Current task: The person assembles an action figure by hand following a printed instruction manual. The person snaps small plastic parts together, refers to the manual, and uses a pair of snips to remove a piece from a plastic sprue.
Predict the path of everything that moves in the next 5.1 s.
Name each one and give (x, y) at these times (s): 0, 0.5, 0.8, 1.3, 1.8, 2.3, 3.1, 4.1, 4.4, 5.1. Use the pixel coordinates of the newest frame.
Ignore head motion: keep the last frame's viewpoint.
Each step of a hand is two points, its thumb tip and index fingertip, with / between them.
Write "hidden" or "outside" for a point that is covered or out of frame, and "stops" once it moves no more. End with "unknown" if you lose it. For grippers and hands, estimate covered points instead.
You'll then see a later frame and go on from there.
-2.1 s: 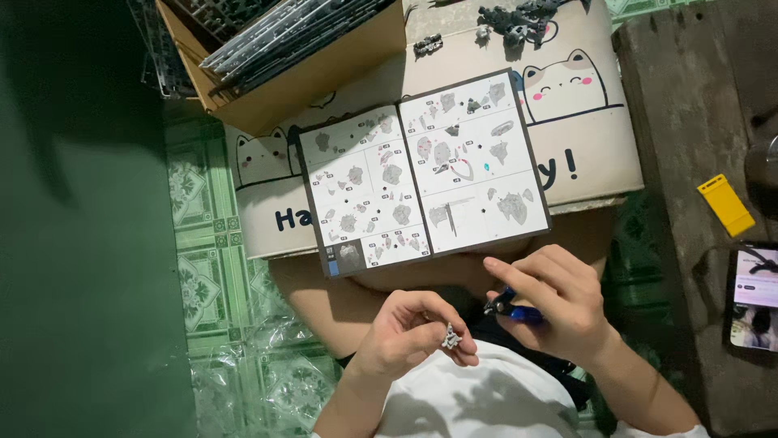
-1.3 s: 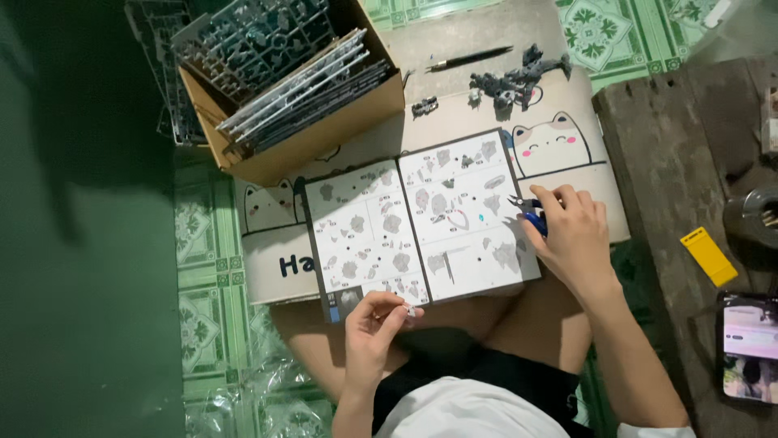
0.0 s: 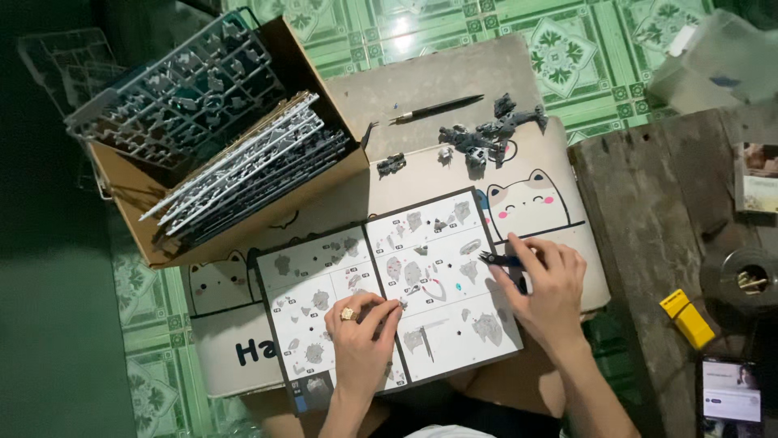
dark gray model torso piece: (504, 105) (504, 105) (504, 105) (504, 105) (504, 105) (488, 103) (511, 102) (437, 314) (435, 306) (435, 302)
long gray model leg assembly: (490, 130) (490, 130) (487, 128) (487, 136) (479, 140) stops
short gray and white model limb assembly: (480, 155) (473, 159) (472, 190) (466, 184) stops
left hand: (398, 310)/(398, 306) (397, 313)/(392, 302) (395, 263)/(390, 265) (408, 220)/(394, 220) (397, 206)/(390, 213) (397, 201)/(394, 207) (394, 205)/(396, 212) (393, 312)/(390, 302) (395, 310)/(395, 307) (396, 313)/(398, 311)
right hand: (494, 271)/(511, 237) (470, 171)/(474, 143) (474, 158)/(469, 151) (525, 123)/(525, 98) (502, 114)/(512, 93) (502, 121)/(498, 115) (504, 114)/(505, 100) (444, 324)/(434, 305) (452, 316)/(440, 296) (464, 295)/(460, 278)

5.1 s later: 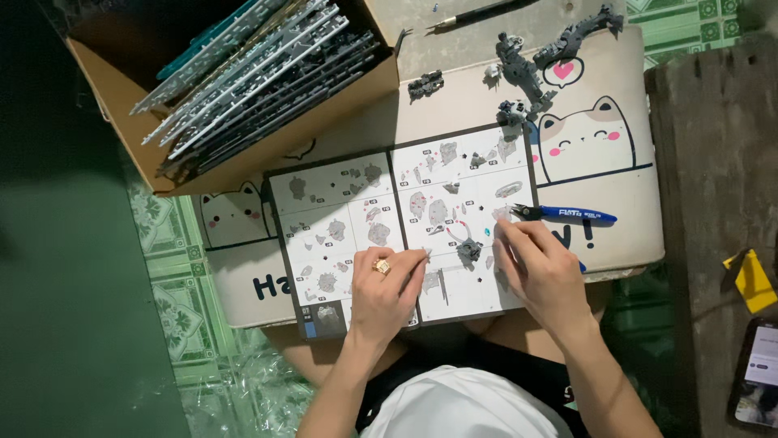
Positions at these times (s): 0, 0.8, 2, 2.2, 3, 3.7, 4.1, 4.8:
tiny clear teal piece: (487, 231) hidden (444, 315) (446, 317) hidden hidden hidden hidden
left hand: (421, 260)/(425, 259) (430, 286)/(427, 276) (436, 319)/(430, 312) (438, 326)/(432, 316) (424, 322)/(423, 314) (390, 296)/(397, 294) (391, 292)/(397, 289) (392, 288)/(396, 282)
right hand: (499, 246)/(496, 226) (480, 276)/(474, 268) (445, 314)/(442, 314) (447, 315)/(445, 317) (428, 317)/(429, 309) (449, 270)/(444, 245) (451, 233)/(445, 222) (443, 236)/(440, 226)

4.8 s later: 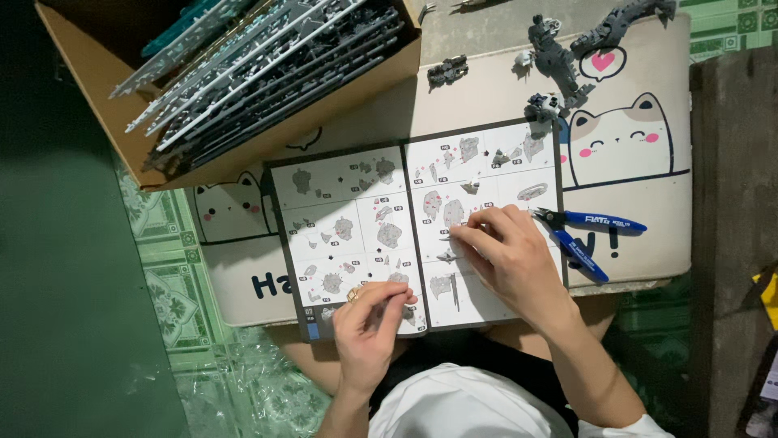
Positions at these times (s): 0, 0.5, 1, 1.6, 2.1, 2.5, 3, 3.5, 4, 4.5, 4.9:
tiny clear teal piece: hidden hidden hidden hidden hidden hidden (455, 355) (454, 356) (456, 365) (455, 368) (453, 384)
tiny white armor piece: hidden (454, 275) (452, 315) (456, 338) (455, 332) (456, 335) (458, 352) (456, 354) (455, 360) (454, 362) (455, 382)
left hand: (401, 295)/(406, 289) (410, 301)/(412, 297) (432, 321)/(435, 315) (448, 337)/(450, 333) (446, 328)/(450, 325) (447, 335)/(451, 331) (451, 355)/(453, 348) (454, 357)/(446, 352) (455, 365)/(447, 362) (453, 369)/(448, 364) (455, 386)/(449, 374)
right hand: (457, 240)/(455, 229) (463, 282)/(457, 276) (466, 318)/(459, 314) (460, 341)/(456, 331) (458, 335)/(454, 325) (459, 336)/(453, 335) (460, 352)/(454, 351) (461, 355)/(456, 356) (460, 362)/(456, 363) (460, 372)/(457, 367) (463, 388)/(452, 379)

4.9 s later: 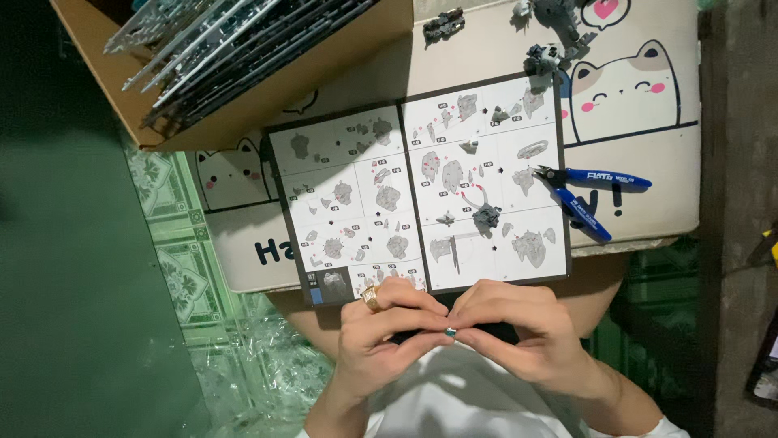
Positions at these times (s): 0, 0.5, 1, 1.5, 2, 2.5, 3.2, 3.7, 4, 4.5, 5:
tiny clear teal piece: (450, 332) (451, 335) (453, 339) (457, 343) (461, 347) (456, 338) hidden hidden hidden hidden hidden
tiny white armor piece: (451, 330) (451, 332) (454, 336) (457, 339) (460, 343) (456, 341) (460, 296) (464, 285) (461, 276) (434, 271) (408, 266)
left hand: (452, 336)/(446, 322) (450, 338)/(447, 328) (451, 344)/(447, 331) (451, 346)/(447, 333) (464, 354)/(445, 342) (445, 347)/(444, 337) (467, 315)/(456, 298) (454, 290)/(459, 281) (453, 277)/(456, 271) (451, 273)/(451, 262) (413, 271)/(410, 258)
right hand: (459, 334)/(448, 326) (457, 335)/(446, 327) (457, 338)/(447, 332) (460, 342)/(445, 333) (466, 341)/(459, 340) (463, 332)/(455, 332) (467, 289)/(462, 290) (471, 278)/(462, 277) (470, 278)/(461, 271) (460, 271)/(458, 268) (449, 262)/(442, 250)

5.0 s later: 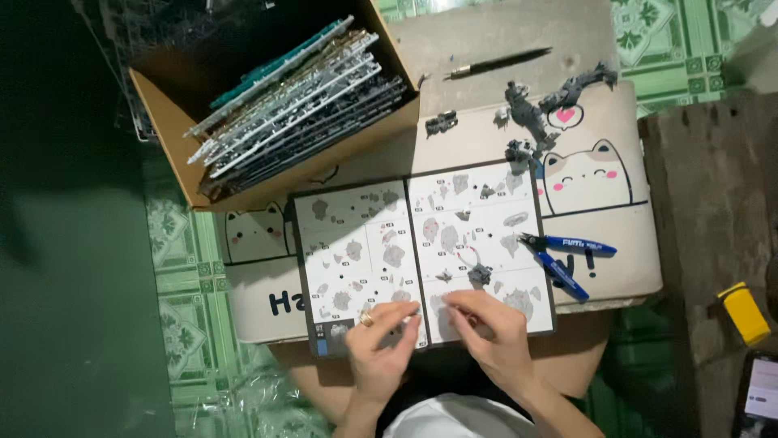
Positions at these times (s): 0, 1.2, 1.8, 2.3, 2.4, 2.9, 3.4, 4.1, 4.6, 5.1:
small gray and white pointed model part: (444, 276) (444, 303) (449, 361) (456, 381) (455, 382) (456, 382) (459, 376) (456, 363) (457, 326) (462, 298)
tiny white armor piece: (413, 314) (408, 347) (432, 371) (442, 385) (441, 386) (435, 385) (434, 381) (434, 369) (433, 332) (436, 309)
left hand: (418, 319)/(416, 307) (412, 353)/(407, 333) (435, 375)/(431, 366) (444, 389)/(437, 380) (444, 388)/(437, 381) (437, 385)/(439, 378) (433, 385)/(431, 372) (435, 373)/(433, 362) (435, 335)/(433, 329) (438, 312)/(437, 304)
right hand: (450, 312)/(444, 301) (447, 305)/(440, 294) (457, 368)/(463, 355) (463, 384)/(466, 369) (463, 384)/(463, 372) (468, 384)/(467, 378) (468, 381)/(471, 374) (469, 364)/(462, 356) (468, 332)/(461, 325) (473, 299)/(466, 293)

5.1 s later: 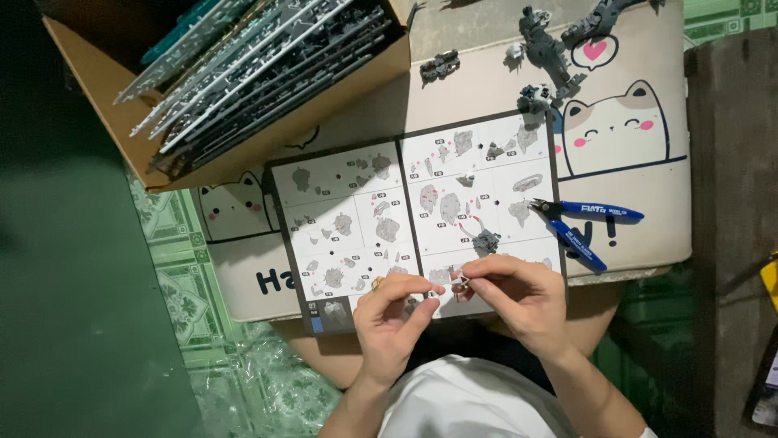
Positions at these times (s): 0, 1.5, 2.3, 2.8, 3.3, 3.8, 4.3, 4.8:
small gray and white pointed model part: (461, 283) (462, 289) (463, 335) (463, 351) stops
tiny clear teal piece: hidden (452, 288) (455, 332) (449, 347) (445, 348) (446, 352) (458, 363) (458, 360)
tiny white armor piece: (433, 294) (452, 287) (455, 329) (451, 345) (448, 347) (448, 351) (458, 359) (458, 356)
left hand: (435, 298)/(433, 289) (452, 295)/(446, 284) (453, 340)/(446, 329) (449, 355)/(443, 337) (444, 351)/(444, 340) (444, 353)/(438, 338) (464, 368)/(452, 360) (466, 374)/(448, 367)
right hand: (474, 281)/(466, 275) (471, 289)/(464, 283) (474, 333)/(469, 330) (475, 354)/(471, 349) (472, 356)/(470, 354) (468, 357)/(468, 354) (470, 361)/(470, 358) (473, 348)/(471, 346)

